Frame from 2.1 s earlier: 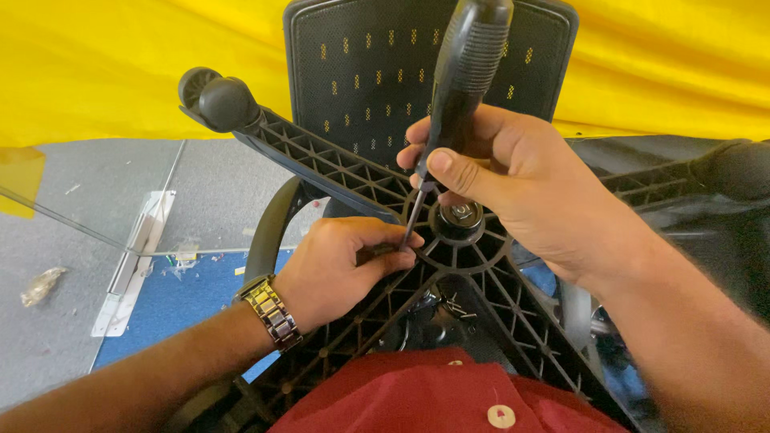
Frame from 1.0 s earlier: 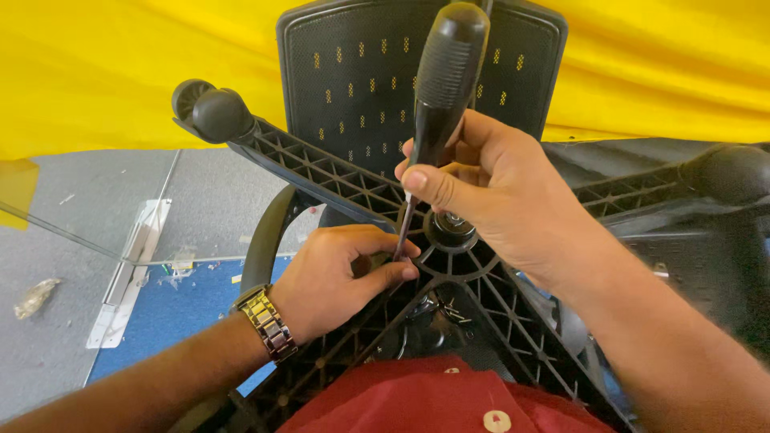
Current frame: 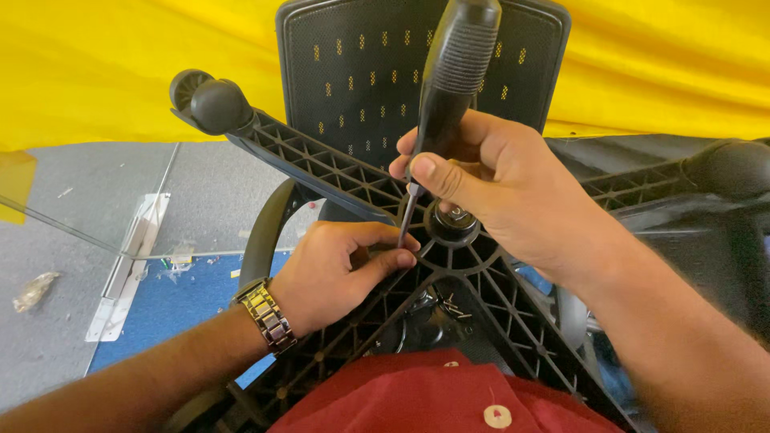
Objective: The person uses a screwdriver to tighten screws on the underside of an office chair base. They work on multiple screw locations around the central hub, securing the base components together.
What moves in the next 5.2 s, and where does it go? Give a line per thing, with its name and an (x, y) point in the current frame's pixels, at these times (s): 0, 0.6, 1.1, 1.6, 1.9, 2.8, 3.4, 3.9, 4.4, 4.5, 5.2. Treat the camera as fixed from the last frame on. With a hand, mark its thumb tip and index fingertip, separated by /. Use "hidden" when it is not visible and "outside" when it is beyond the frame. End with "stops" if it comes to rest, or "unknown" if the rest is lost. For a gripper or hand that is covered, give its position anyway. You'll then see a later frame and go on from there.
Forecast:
right hand: (420, 168)/(410, 154) (406, 178)/(407, 144) (406, 182)/(406, 147) (404, 187)/(410, 150) (422, 164)/(407, 149) (411, 179)/(405, 154) (410, 180)/(413, 146) (410, 179)/(417, 148) (402, 185)/(406, 146) (414, 176)/(407, 150) (418, 168)/(412, 150)

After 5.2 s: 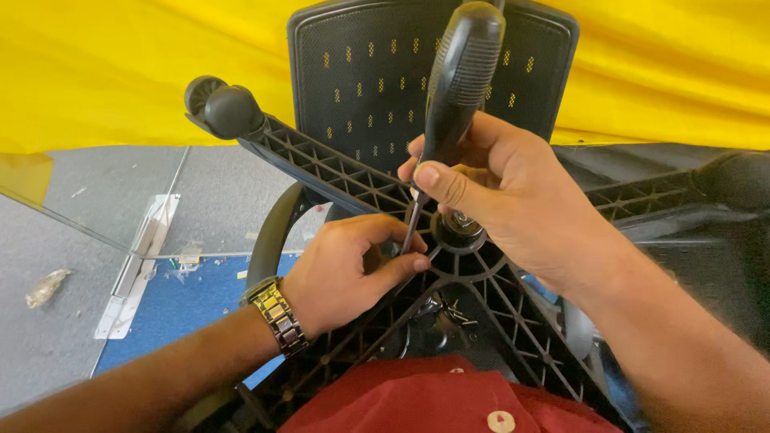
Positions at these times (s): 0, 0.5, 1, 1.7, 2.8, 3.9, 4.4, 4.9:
left hand: (419, 266)/(414, 254) (420, 266)/(419, 257) (418, 270)/(415, 263) (419, 256)/(430, 244) (417, 257)/(418, 256) (419, 270)/(414, 251) stops
right hand: (424, 174)/(419, 155) (420, 174)/(426, 150) (411, 185)/(415, 156) (428, 172)/(411, 149) (420, 180)/(403, 152) (415, 180)/(418, 153) (404, 193)/(404, 167) (427, 177)/(412, 157)

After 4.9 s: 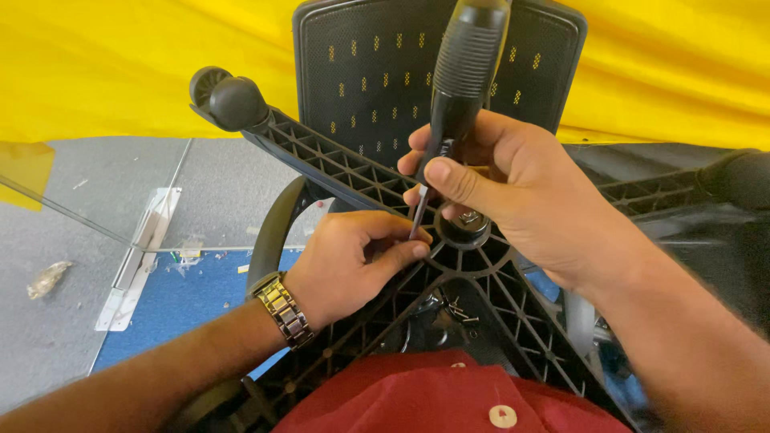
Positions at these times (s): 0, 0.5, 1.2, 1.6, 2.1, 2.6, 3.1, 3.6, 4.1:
black-handled screwdriver: (446, 133) (451, 133) (532, 92) (534, 117) (645, 94) (601, 149) (595, 149) (588, 145) (572, 142)
left hand: (421, 251)/(419, 242) (424, 250)/(426, 236) (418, 228)/(428, 215) (441, 248)/(449, 235) (498, 268)/(501, 244) (555, 258)/(555, 241) (560, 265)/(559, 245) (556, 249)/(557, 238) (557, 249)/(552, 237)
right hand: (435, 170)/(420, 149) (436, 164)/(418, 142) (505, 105)/(492, 98) (512, 131)/(497, 123) (636, 100)/(605, 79) (583, 168)/(559, 150) (592, 175)/(576, 165) (590, 173)/(563, 161) (581, 167)/(551, 161)

